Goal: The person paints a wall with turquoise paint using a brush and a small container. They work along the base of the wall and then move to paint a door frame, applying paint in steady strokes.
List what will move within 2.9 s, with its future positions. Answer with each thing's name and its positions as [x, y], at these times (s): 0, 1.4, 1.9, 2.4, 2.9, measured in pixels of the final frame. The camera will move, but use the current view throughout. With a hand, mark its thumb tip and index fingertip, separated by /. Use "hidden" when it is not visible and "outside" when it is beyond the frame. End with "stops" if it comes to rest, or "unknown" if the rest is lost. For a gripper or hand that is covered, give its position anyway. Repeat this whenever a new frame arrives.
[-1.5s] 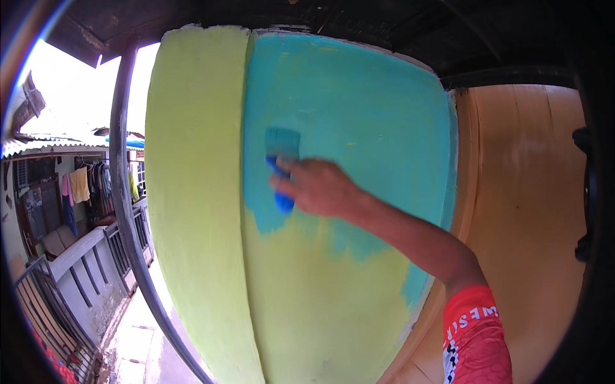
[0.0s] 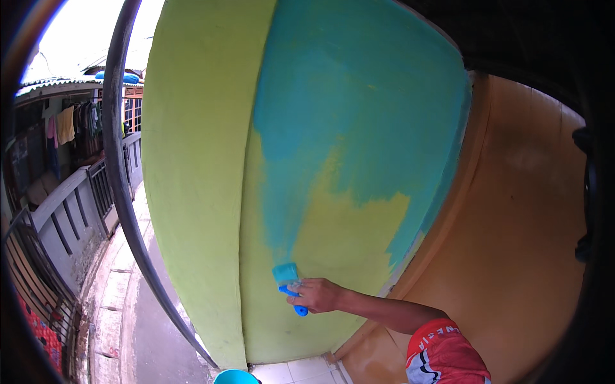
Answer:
blue-handled paintbrush: [290, 287] [289, 353] [275, 364] [264, 368] [282, 363]
small turquoise paint container: [235, 378] [246, 374] [256, 375] [256, 375] [260, 371]
right hand: [300, 295]/[290, 293] [304, 349]/[314, 329] [277, 364]/[284, 350] [267, 372]/[270, 361] [284, 366]/[289, 354]

